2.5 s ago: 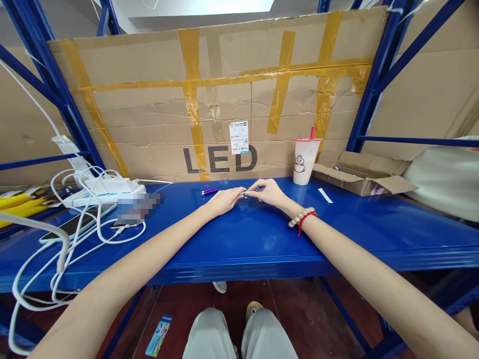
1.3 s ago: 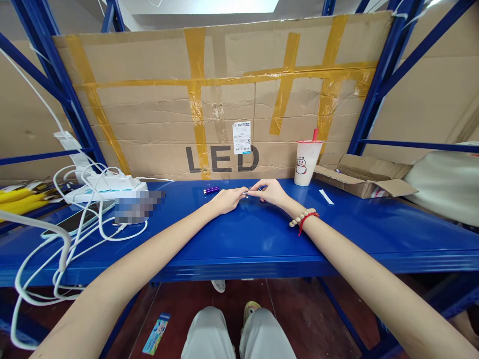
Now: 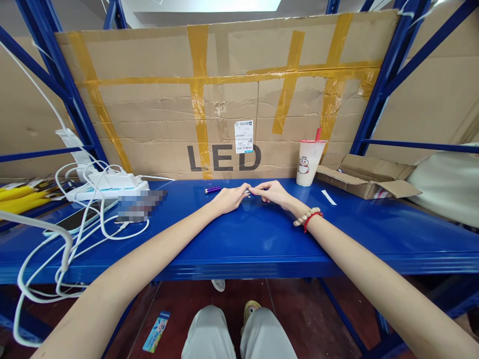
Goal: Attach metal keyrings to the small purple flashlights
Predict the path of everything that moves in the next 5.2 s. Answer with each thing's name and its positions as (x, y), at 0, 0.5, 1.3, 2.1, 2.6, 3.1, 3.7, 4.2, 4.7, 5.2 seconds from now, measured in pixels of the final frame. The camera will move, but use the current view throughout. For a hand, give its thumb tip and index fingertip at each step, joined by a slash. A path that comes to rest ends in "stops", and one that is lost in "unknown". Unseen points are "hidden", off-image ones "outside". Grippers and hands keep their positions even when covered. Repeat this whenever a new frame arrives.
right hand: (250, 190)/(250, 193) (249, 190)/(251, 193) (248, 190)/(250, 194) (248, 192)/(250, 194) (248, 194)/(251, 196) (248, 194)/(251, 196) (249, 190)/(250, 194) (265, 181)/(265, 179) (259, 196)/(258, 194) (256, 195)/(256, 197)

